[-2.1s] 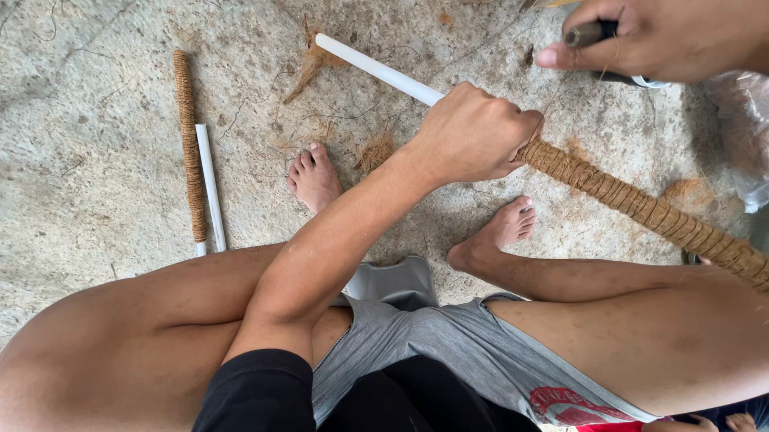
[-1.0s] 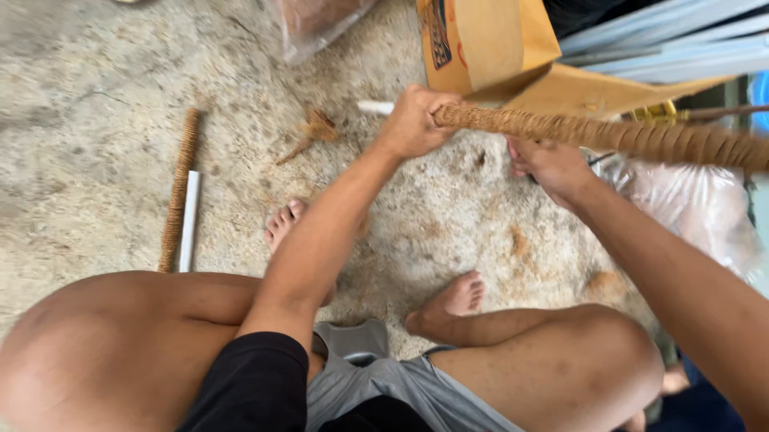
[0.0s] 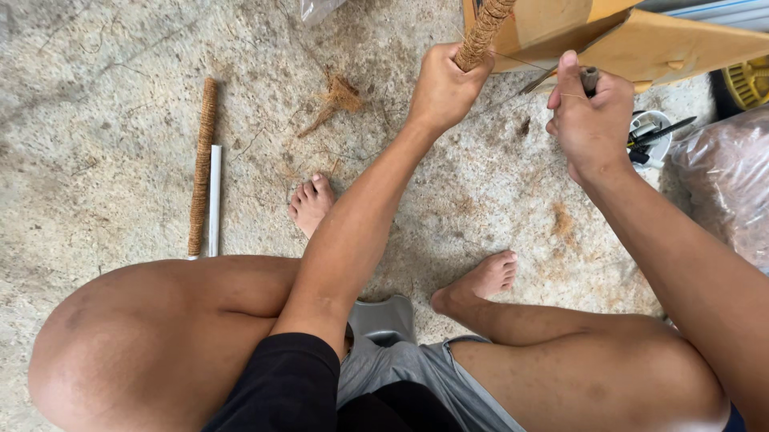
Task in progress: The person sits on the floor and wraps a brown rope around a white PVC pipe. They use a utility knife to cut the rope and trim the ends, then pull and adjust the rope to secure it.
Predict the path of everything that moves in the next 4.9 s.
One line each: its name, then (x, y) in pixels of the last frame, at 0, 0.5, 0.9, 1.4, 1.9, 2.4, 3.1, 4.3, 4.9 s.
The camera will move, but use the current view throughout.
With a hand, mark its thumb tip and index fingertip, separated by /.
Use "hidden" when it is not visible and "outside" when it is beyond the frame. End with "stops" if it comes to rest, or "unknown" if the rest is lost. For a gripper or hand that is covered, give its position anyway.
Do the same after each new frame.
long white PVC pipe wrapped in brown coir: (479, 36) (483, 35) (534, 49) (585, 139) (575, 162) (553, 203) (518, 206) (566, 98) (543, 88)
small dark thread spool with cardboard core: (589, 83) (566, 133) (504, 174) (562, 105) (548, 87) (541, 106) (532, 131) (568, 116) (593, 114)
left hand: (492, 56)/(487, 78) (497, 48)/(487, 72) (522, 74)/(511, 69) (539, 129)/(531, 119) (515, 145)/(515, 148) (491, 162)/(500, 158) (480, 136)/(483, 138) (536, 112)/(537, 107) (552, 100)/(544, 98)
right hand: (566, 55)/(559, 106) (535, 107)/(558, 148) (496, 152)/(529, 171) (561, 110)/(541, 96) (531, 108)/(567, 111) (511, 125)/(561, 128) (505, 124)/(511, 150) (540, 107)/(539, 118) (573, 93)/(560, 122)

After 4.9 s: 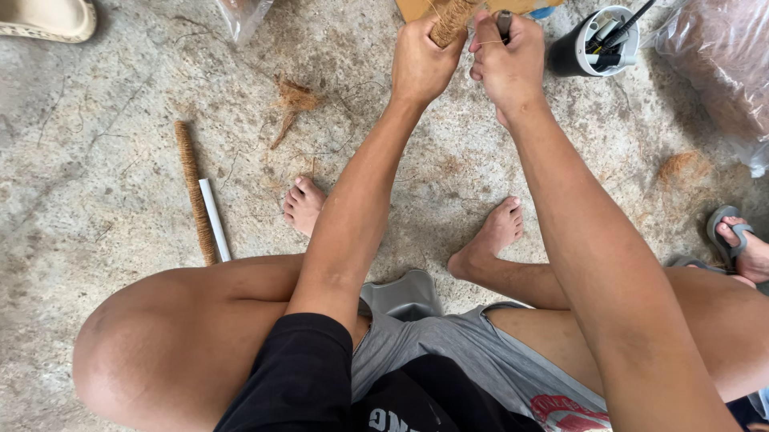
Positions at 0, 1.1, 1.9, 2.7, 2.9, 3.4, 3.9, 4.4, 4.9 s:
long white PVC pipe wrapped in brown coir: (452, 20) (481, 28) (466, 15) (394, 99) (520, 79) (527, 111) (512, 119) (481, 123) (444, 31)
small dark thread spool with cardboard core: (503, 28) (536, 51) (556, 87) (467, 53) (482, 21) (507, 18) (512, 34) (470, 59) (446, 36)
left hand: (464, 29)/(458, 30) (498, 32)/(486, 47) (483, 21)/(472, 50) (475, 78)/(465, 84) (475, 80)/(471, 80) (471, 92)/(469, 93) (463, 76)/(456, 81) (413, 70)/(423, 64) (405, 34)/(396, 47)
right hand: (478, 14)/(477, 46) (521, 26)/(511, 58) (539, 60)/(528, 97) (482, 68)/(494, 54) (476, 42)/(483, 39) (479, 47)/(511, 41) (475, 56)/(516, 71) (439, 64)/(467, 92) (417, 39)/(421, 56)

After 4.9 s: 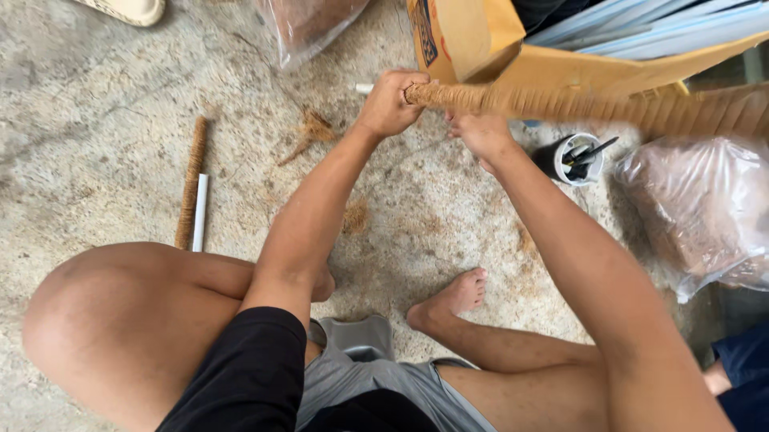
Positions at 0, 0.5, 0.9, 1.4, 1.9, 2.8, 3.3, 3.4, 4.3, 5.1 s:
long white PVC pipe wrapped in brown coir: (469, 98) (410, 43) (413, 56) (419, 64) (407, 58) (432, 61) (477, 131) (496, 138) (487, 185) (445, 158)
small dark thread spool with cardboard core: (472, 102) (456, 79) (465, 75) (477, 71) (493, 77) (423, 128) (435, 94) (446, 91) (475, 130) (434, 118)
left hand: (436, 92)/(426, 101) (426, 75)/(420, 91) (435, 74)/(426, 94) (441, 78)/(435, 95) (438, 88)/(419, 102) (435, 71)/(431, 74) (442, 131)/(438, 136) (445, 136)/(442, 137) (452, 130)/(441, 141) (422, 116)/(414, 120)
right hand: (446, 99)/(445, 113) (435, 71)/(442, 98) (445, 62)/(444, 90) (461, 60)/(458, 84) (471, 64)/(479, 96) (414, 123)/(429, 130) (452, 105)/(460, 100) (448, 103)/(461, 97) (455, 132)/(465, 153) (416, 108)/(415, 95)

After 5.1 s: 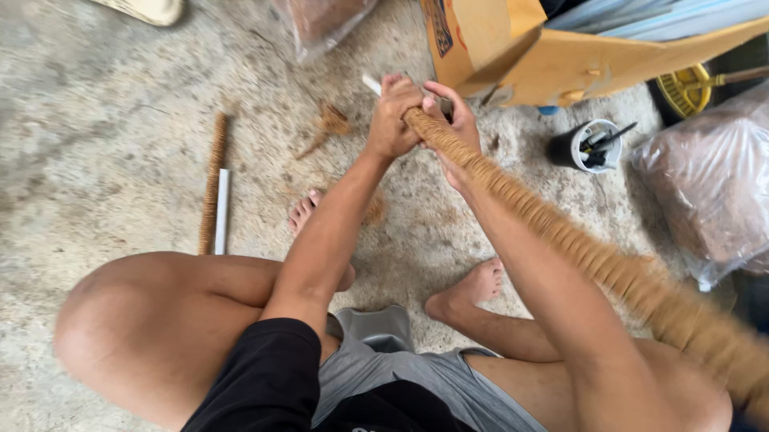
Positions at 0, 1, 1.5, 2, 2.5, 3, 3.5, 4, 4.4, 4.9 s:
long white PVC pipe wrapped in brown coir: (457, 152) (447, 20) outside (428, 41) (424, 72) (381, 70) (404, 79) (413, 85) (398, 88) (392, 85)
small dark thread spool with cardboard core: (446, 112) (457, 95) (437, 119) (444, 158) (454, 120) (432, 99) (428, 110) (435, 112) (439, 108) (465, 104)
left hand: (434, 109)/(426, 114) (438, 103)/(427, 78) outside outside (448, 88)/(441, 97) (411, 85)/(422, 84) (419, 113)/(419, 97) (412, 120)/(411, 92) (417, 113)/(413, 127) (418, 122)/(414, 131)
right hand: (428, 101)/(427, 88) (422, 83)/(422, 82) (404, 106)/(407, 118) (413, 141)/(416, 134) (421, 107)/(417, 116) (409, 111)/(409, 119) (394, 112)/(403, 118) (401, 112)/(408, 123) (415, 101)/(414, 116) (434, 96)/(429, 111)

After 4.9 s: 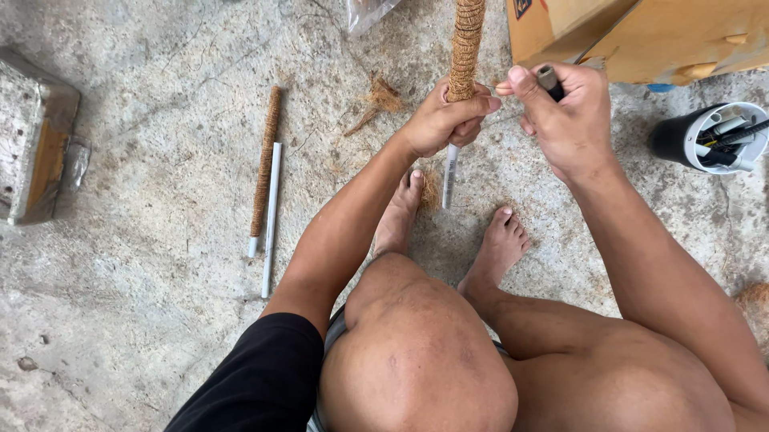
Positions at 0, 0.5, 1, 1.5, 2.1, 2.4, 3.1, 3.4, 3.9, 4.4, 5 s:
long white PVC pipe wrapped in brown coir: (464, 58) (460, 50) (460, 60) (467, 67) (504, 46) (542, 39) (584, 17) (615, 42) (590, 179) (579, 204) (537, 216)
small dark thread spool with cardboard core: (550, 84) (529, 91) (515, 101) (517, 101) (592, 82) (645, 93) (616, 226) (543, 233) (546, 142) (577, 105) (532, 123)
left hand: (490, 102)/(484, 112) (484, 86)/(481, 98) (471, 97)/(460, 117) (479, 94)/(466, 117) (519, 74)/(509, 93) (557, 80)/(552, 96) (566, 65)/(540, 89) (549, 87)/(529, 92) (511, 146)/(498, 133) (497, 156)/(483, 160) (485, 133)/(468, 130)
right hand: (511, 73)/(504, 91) (495, 78)/(500, 103) (483, 93)/(485, 111) (489, 90)/(488, 115) (570, 63)/(556, 94) (632, 60)/(609, 104) (563, 204)/(584, 234) (511, 230)/(548, 234) (549, 165)/(557, 146) (526, 138)/(574, 137) (495, 127)/(515, 149)

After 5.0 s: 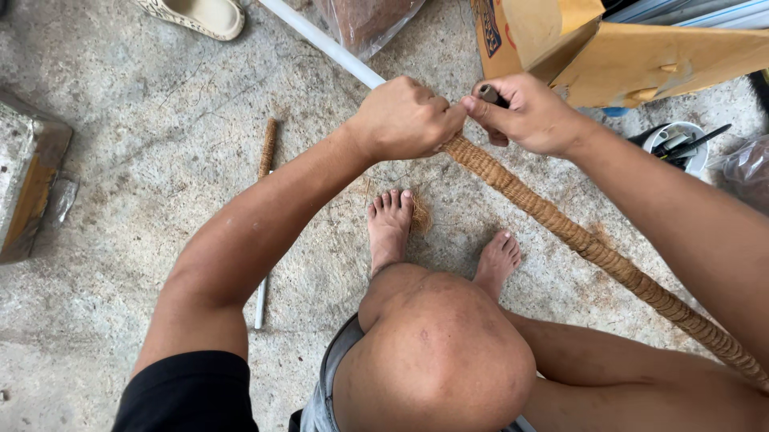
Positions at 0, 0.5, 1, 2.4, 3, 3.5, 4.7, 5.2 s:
long white PVC pipe wrapped in brown coir: (505, 182) (475, 184) (530, 53) (507, 20) (492, 46) (493, 60) (485, 41) (447, 54)
small dark thread spool with cardboard core: (493, 102) (470, 125) (494, 83) (506, 96) (506, 96) (508, 101) (489, 102) (493, 88)
left hand: (456, 114)/(442, 113) (417, 120)/(424, 111) (462, 61)/(457, 68) (476, 95)/(469, 34) (452, 99)/(454, 85) (456, 106)/(453, 95) (461, 56)/(478, 62) (464, 75)/(462, 67)
right hand: (464, 106)/(482, 127) (446, 121)/(461, 145) (471, 68)/(466, 82) (475, 79)/(484, 74) (472, 81)/(484, 88) (473, 84)/(487, 98) (467, 87)/(463, 75) (468, 76)/(468, 100)

